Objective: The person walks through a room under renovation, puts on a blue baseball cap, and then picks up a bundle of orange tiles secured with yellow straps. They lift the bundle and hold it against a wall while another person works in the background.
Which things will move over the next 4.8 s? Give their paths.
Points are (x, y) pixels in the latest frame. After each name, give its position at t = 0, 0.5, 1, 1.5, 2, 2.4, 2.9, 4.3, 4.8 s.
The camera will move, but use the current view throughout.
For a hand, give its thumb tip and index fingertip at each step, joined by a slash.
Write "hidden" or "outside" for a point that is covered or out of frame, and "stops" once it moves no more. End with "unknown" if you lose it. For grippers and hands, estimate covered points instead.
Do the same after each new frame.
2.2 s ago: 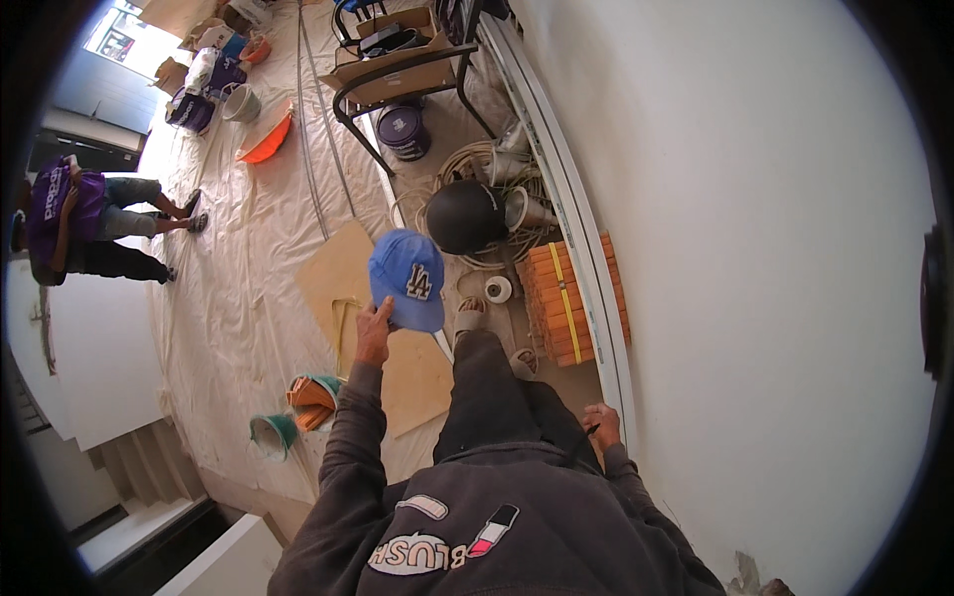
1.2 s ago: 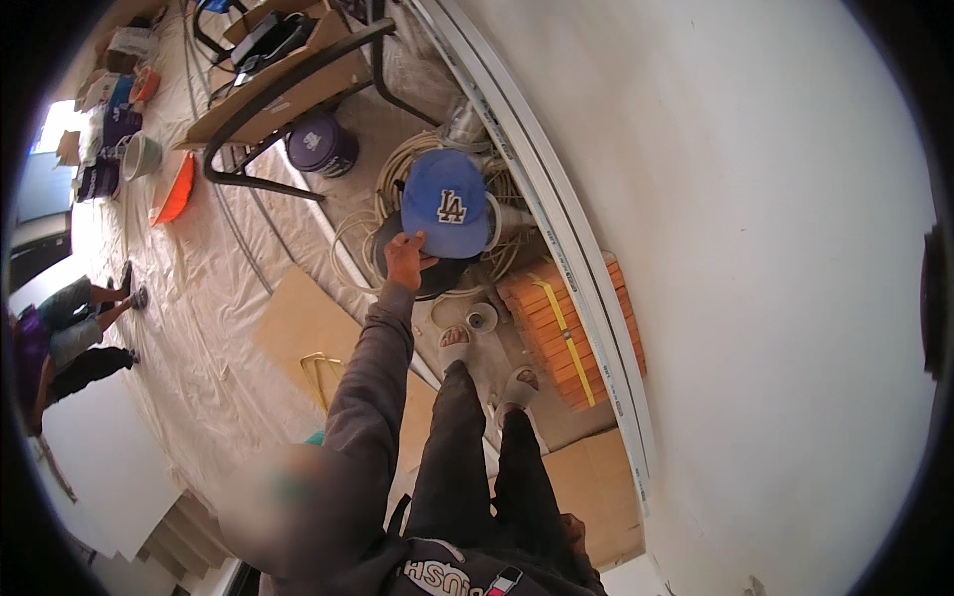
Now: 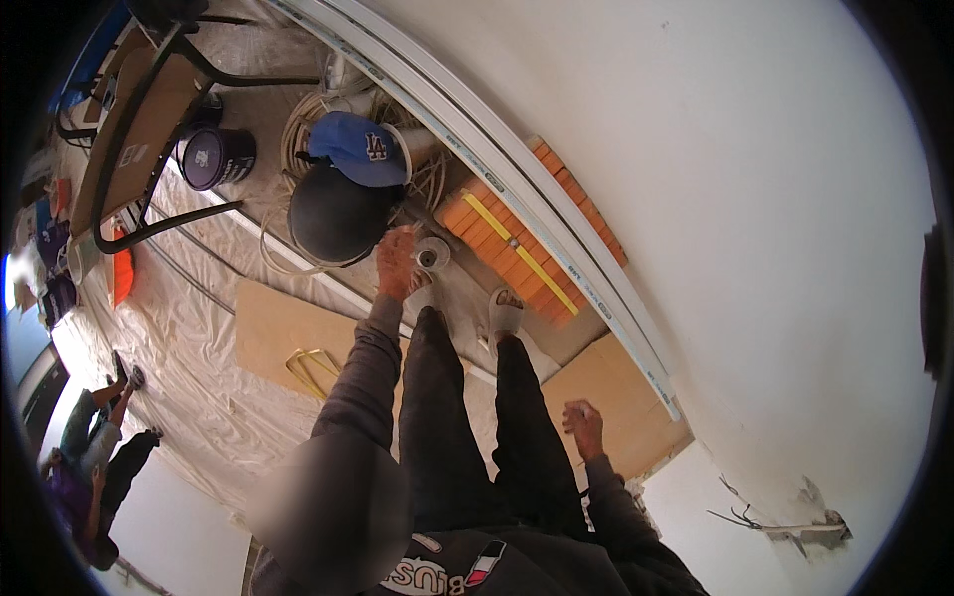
left hand: (408, 229)/(410, 227) (435, 212)/(437, 207) (467, 190)/(470, 189) (464, 196)/(468, 185) (460, 203)/(471, 182) (448, 200)/(462, 182) (455, 191)/(460, 181) (459, 194)/(459, 193) (468, 188)/(478, 176)
right hand: (573, 407)/(567, 407) (590, 322)/(578, 319) (598, 295)/(579, 289) (595, 296)/(578, 289) (595, 303)/(580, 292) (585, 303)/(570, 292) (574, 303)/(557, 298) (577, 299)/(557, 290) (571, 300)/(547, 294)

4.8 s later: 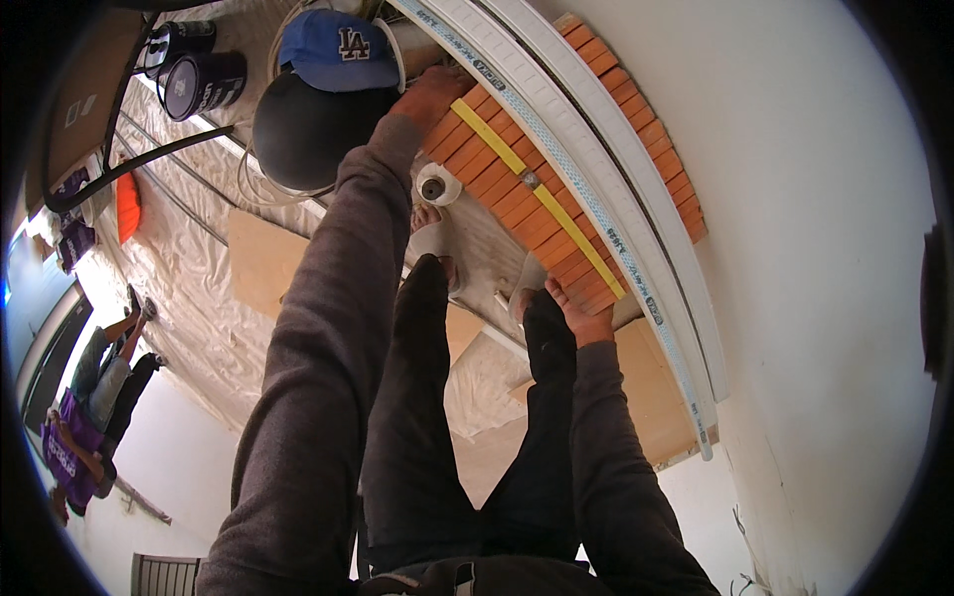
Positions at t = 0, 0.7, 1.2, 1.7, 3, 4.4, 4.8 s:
left hand: (471, 94)/(487, 80) (476, 83)/(492, 71) (466, 177)/(472, 172) (506, 207)/(516, 202) (531, 229)/(527, 217) (500, 214)/(525, 216) (500, 209)/(535, 218)
right hand: (612, 270)/(582, 256) (593, 278)/(577, 263) (625, 280)/(612, 268) (662, 260)/(657, 245) (594, 321)/(613, 278) (611, 290)/(609, 294) (615, 292)/(608, 299)

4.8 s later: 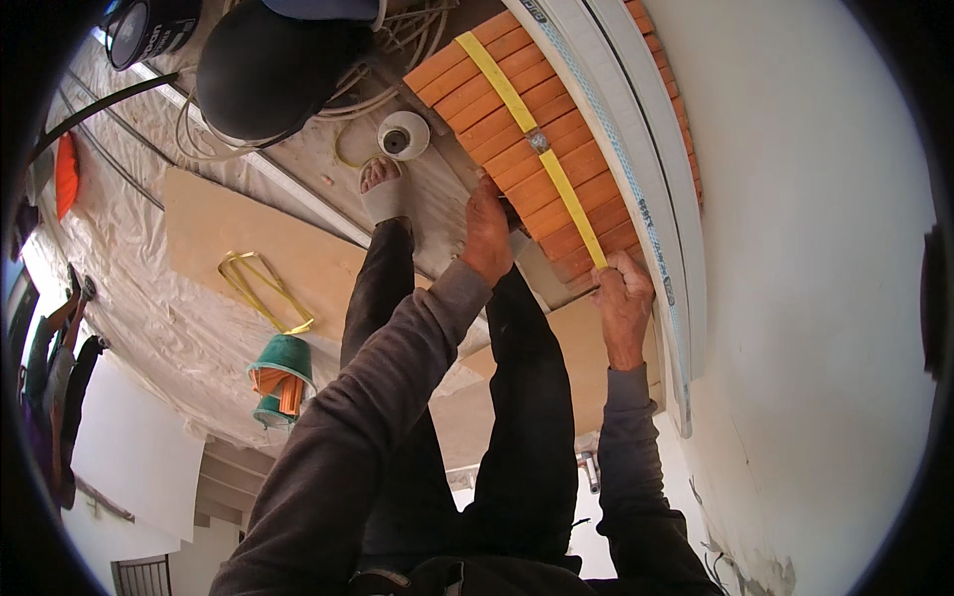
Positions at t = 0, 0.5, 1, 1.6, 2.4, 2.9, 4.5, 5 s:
orange tile bundle with yellow straps: (569, 125) (564, 124) (551, 124) (538, 125) stops
left hand: (481, 167)/(518, 179) (474, 166)/(505, 172) (465, 172)/(488, 170) (486, 192)/(468, 171) (483, 187)/(482, 172) (459, 162)/(477, 161) (403, 47)/(430, 52) (396, 52)/(425, 57)
right hand: (608, 269)/(600, 277) (593, 276)/(589, 281) (567, 277)/(565, 280) (561, 271)/(552, 275) (593, 292)/(589, 282) (609, 252)/(585, 229) unknown

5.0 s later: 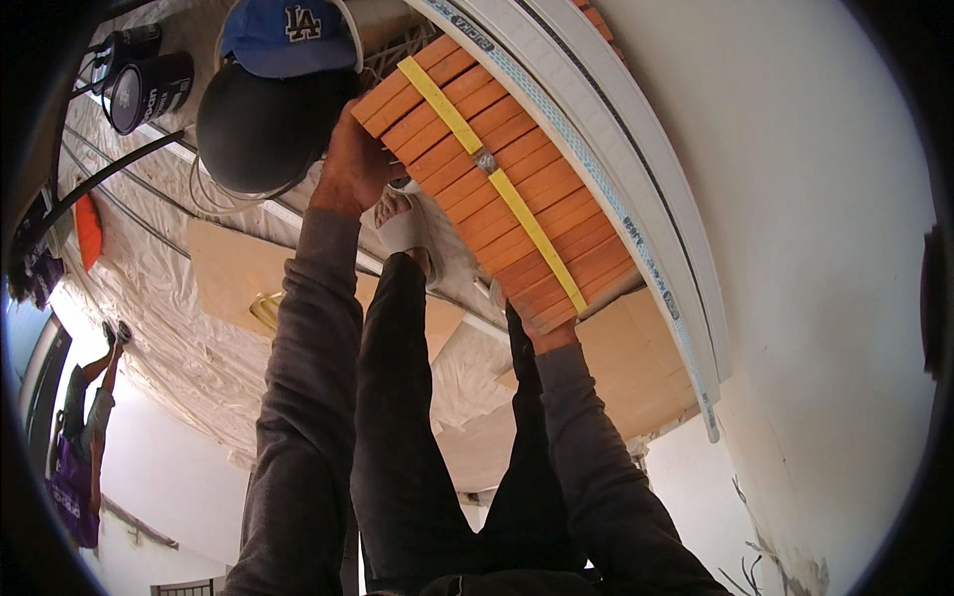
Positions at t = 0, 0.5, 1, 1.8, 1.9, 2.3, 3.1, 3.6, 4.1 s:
orange tile bundle with yellow straps: (528, 145) (537, 138) (545, 131) (549, 136) (548, 135) (546, 133) (548, 134) (550, 136) (555, 131)
left hand: (362, 95)/(396, 94) (375, 120)/(407, 109) (367, 136)/(406, 120) (373, 134)/(413, 118) (372, 134)/(411, 117) (367, 135)/(408, 121) (372, 139)/(402, 121) (367, 126)/(400, 116) (372, 128)/(402, 116)
right hand: (572, 273)/(545, 256) (605, 269)/(574, 249) unknown

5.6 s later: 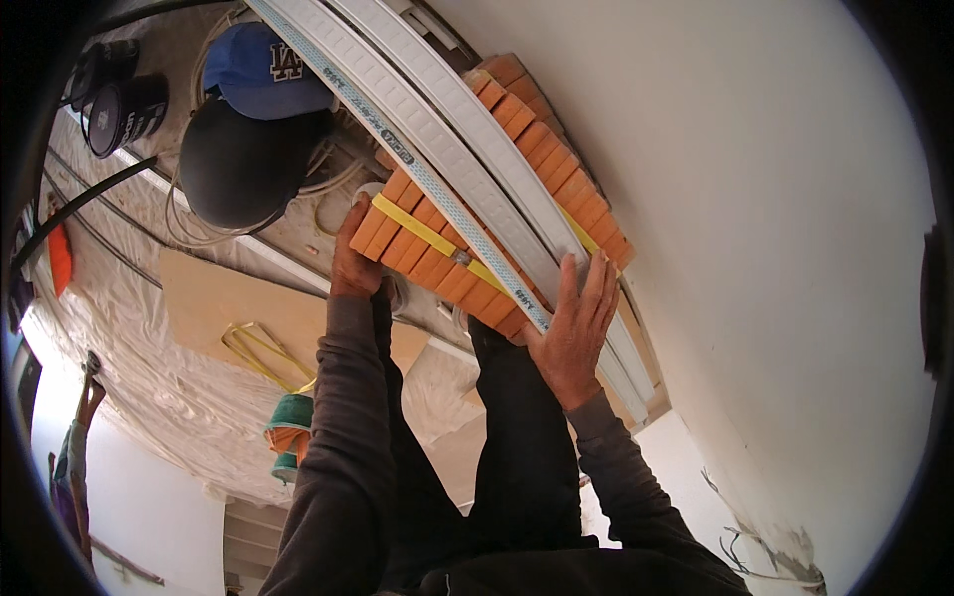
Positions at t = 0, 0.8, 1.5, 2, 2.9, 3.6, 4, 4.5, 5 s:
orange tile bundle with yellow straps: (493, 213) (491, 215) (493, 212) (487, 212) (487, 212) (483, 211) (480, 214) (475, 225) (475, 227)
bunch of long white trim strips: (447, 134) (428, 75) (494, 38) (546, 95) stops
left hand: (358, 200)/(383, 194) (362, 206)/(381, 201) (362, 204)/(381, 198) (361, 205)/(379, 197) (412, 151)/(415, 131) (404, 157)/(404, 153) (389, 165)/(399, 172) (384, 173)/(394, 178) (390, 180)/(392, 172)
right hand: (536, 312)/(572, 258) (582, 297)/(624, 240) (649, 262)/(662, 221) (593, 323)/(582, 319) (603, 259)/(576, 249) stops

